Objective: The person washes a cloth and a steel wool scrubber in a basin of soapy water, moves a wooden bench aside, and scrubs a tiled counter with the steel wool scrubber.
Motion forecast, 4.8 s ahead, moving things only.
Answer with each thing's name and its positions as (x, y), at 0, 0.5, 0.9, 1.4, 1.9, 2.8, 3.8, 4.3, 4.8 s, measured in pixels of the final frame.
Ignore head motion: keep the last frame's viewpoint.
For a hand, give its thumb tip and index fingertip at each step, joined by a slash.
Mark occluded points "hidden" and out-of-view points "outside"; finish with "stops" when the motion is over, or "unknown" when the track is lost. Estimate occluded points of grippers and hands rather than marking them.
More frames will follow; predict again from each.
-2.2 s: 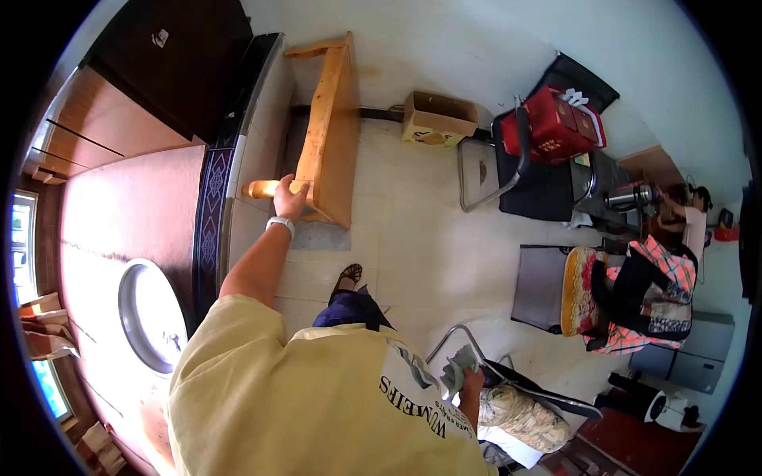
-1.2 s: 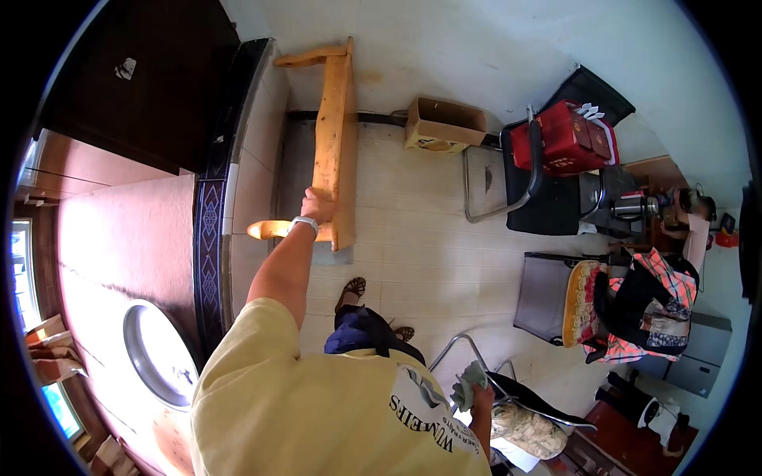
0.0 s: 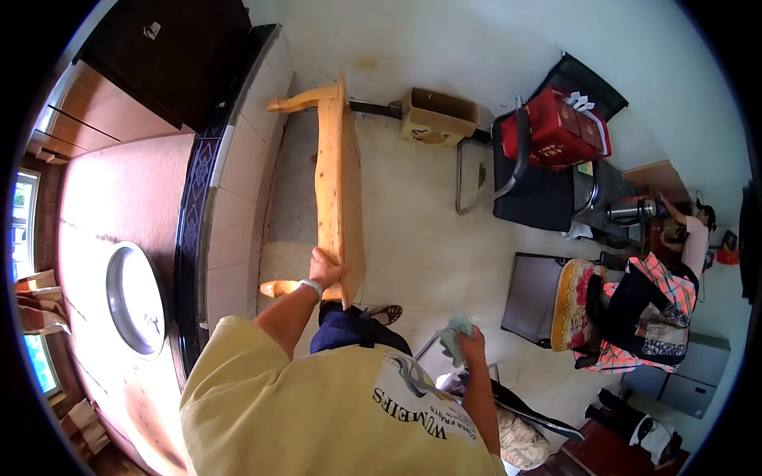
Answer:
wooden bench: (338, 190) (346, 186) (340, 187) (352, 201) (376, 212) (434, 269) (441, 295) (444, 290) (460, 299)
light green cloth: (455, 338) (407, 298) (432, 377) (429, 406) (437, 412) (423, 422) (438, 399) (450, 400) (453, 390)
left hand: (349, 265)/(324, 251) (361, 243)/(319, 218) (358, 213)/(332, 207) (358, 228)/(333, 217) (372, 244)/(354, 224) (409, 316)/(416, 283) (384, 320)/(398, 288) (388, 315)/(398, 293) (389, 320)/(392, 293)
right hand: (459, 331)/(461, 325) (412, 298)/(418, 288) (435, 374)/(442, 371) (435, 404)/(440, 401) (441, 411)/(445, 407) (430, 422)/(433, 419) (443, 396)/(445, 391) (454, 399)/(457, 394) (458, 391)/(462, 385)

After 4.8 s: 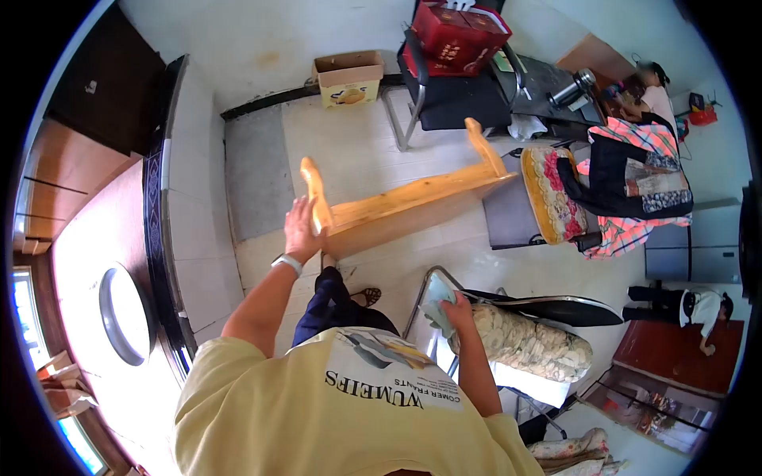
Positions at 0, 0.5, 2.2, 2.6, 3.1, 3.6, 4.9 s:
wooden bench: (411, 208) (443, 188) stops
light green cloth: (437, 300) (404, 271) (331, 169) (337, 170) (339, 173) (369, 212) (231, 169)
left hand: (324, 230)/(314, 199) (237, 324)/(236, 327) (212, 317)/(211, 318) (206, 294)/(206, 295) (185, 279)/(187, 281) (201, 309)/(204, 307) (137, 334)/(140, 332)
right hand: (442, 299)/(445, 292) (406, 267)/(407, 260) (326, 157)/(330, 156) (336, 156)/(341, 160) (335, 157)/(339, 158) (360, 192)/(367, 196) (220, 162)/(226, 159)

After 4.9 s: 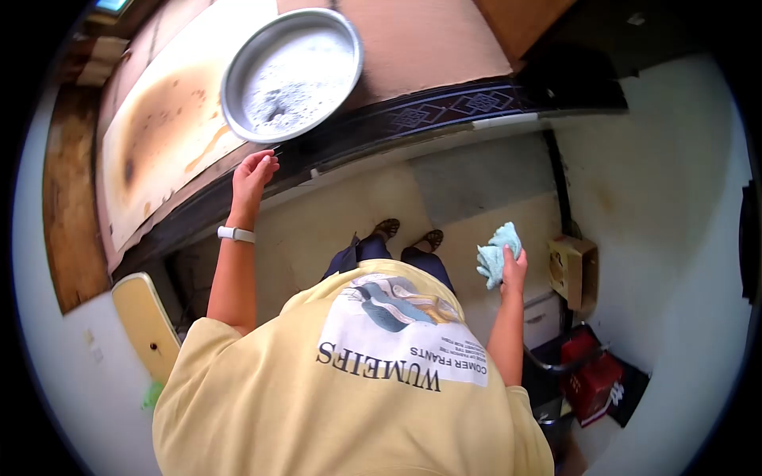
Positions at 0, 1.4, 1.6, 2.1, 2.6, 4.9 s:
light green cloth: (498, 253) (487, 283) (474, 303) (482, 297) (482, 288) (450, 368)
left hand: (269, 154)/(274, 149) (278, 81)/(268, 74) (316, 83)/(305, 78) (331, 82)/(332, 75) (283, 63)/(278, 56) (432, 79)/(418, 80)
right hand: (507, 242)/(509, 239) (509, 268)/(506, 270) (497, 291)/(490, 293) (508, 288)/(500, 286) (508, 282)/(503, 282) (465, 381)/(454, 375)

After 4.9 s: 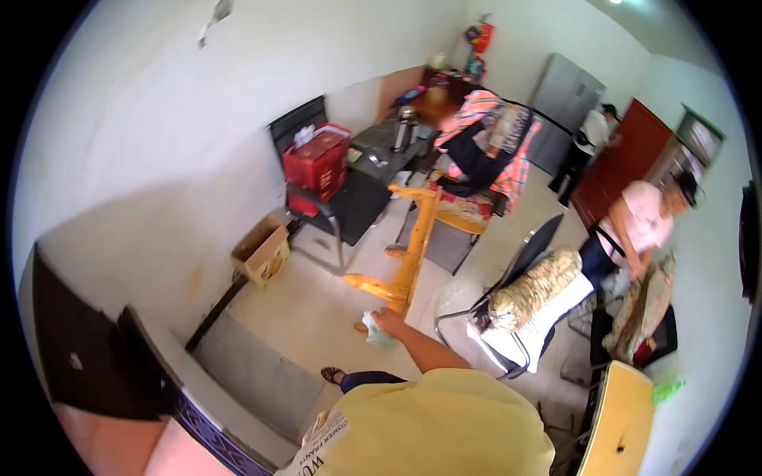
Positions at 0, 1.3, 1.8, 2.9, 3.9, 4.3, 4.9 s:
light green cloth: (374, 326) (278, 291) (207, 294) (163, 326) (203, 331) (204, 343) (222, 347)
steel wool scrubber: hidden outside outside (258, 416) (347, 399) (350, 396) (337, 421)
left hand: (218, 475)/outside outside outside (262, 425)/(257, 424) (355, 401)/(349, 402) (356, 397)/(353, 401) (341, 426)/(339, 427)
right hand: (371, 309)/(379, 313) (264, 275)/(271, 279) (195, 292)/(199, 289) (151, 328)/(158, 335) (191, 334)/(197, 344) (193, 346)/(199, 355) (209, 351)/(215, 359)

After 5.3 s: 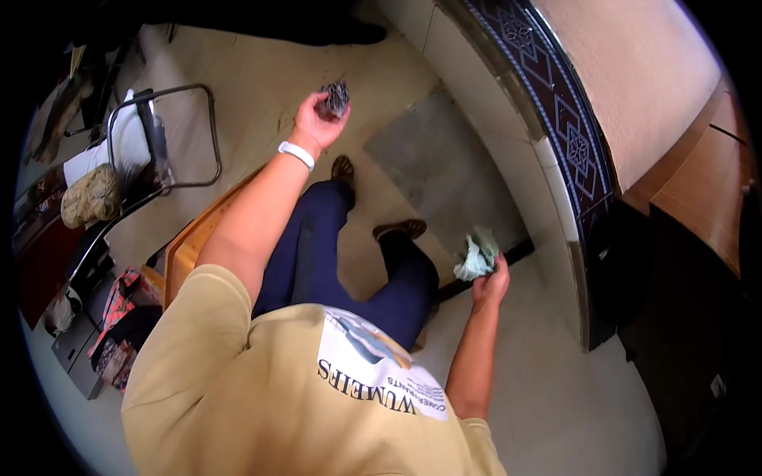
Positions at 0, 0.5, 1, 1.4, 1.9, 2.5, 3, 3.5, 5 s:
light green cloth: (476, 255) (452, 202) (431, 178) (435, 200) (450, 200) (446, 197) (445, 198) (444, 201) (458, 221)
steel wool scrubber: (333, 100) (402, 108) (404, 89) (447, 99) (497, 148) (486, 138) (478, 134) (528, 155) (515, 200)
left hand: (326, 91)/(337, 90) (403, 104)/(402, 101) (408, 84)/(408, 83) (447, 105)/(436, 87) (494, 150)/(499, 145) (490, 139)/(489, 128) (482, 133)/(479, 123) (534, 157)/(529, 151) (510, 192)/(516, 199)
right hand: (497, 255)/(494, 240) (464, 198)/(463, 188) (439, 169)/(434, 165) (441, 201)/(439, 193) (462, 200)/(460, 194) (455, 193)/(453, 186) (454, 195)/(451, 188) (453, 194)/(450, 188) (466, 217)/(465, 210)

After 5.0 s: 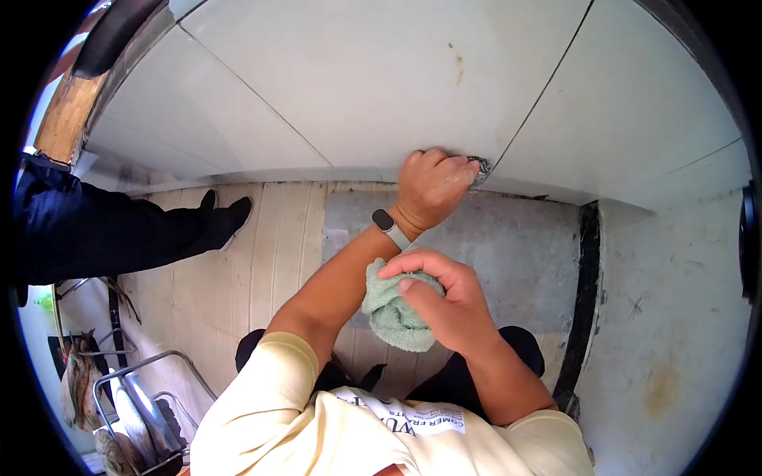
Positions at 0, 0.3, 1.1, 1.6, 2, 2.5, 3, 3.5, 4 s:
light green cloth: (400, 306) (404, 311) (397, 301) (392, 298) (354, 299) (367, 285) (356, 257) (298, 242) (302, 240)
steel wool scrubber: (475, 170) (354, 161) (397, 168) (396, 193) (331, 223) (366, 226) (393, 202) (448, 159) (344, 167)
left hand: (457, 173)/(471, 165) (360, 170)/(362, 153) (397, 172)/(403, 161) (396, 199)/(391, 178) (323, 224)/(331, 218) (356, 253)/(349, 225) (344, 246)/(345, 233) (278, 223)/(298, 220) (284, 221)/(301, 217)
right hand: (406, 283)/(387, 273) (413, 289)/(394, 280) (407, 279)/(389, 270) (401, 275)/(386, 267) (349, 259)/(354, 245) (370, 234)/(366, 236) (401, 215)/(403, 208) (435, 162)/(457, 134) (371, 158)/(364, 142)

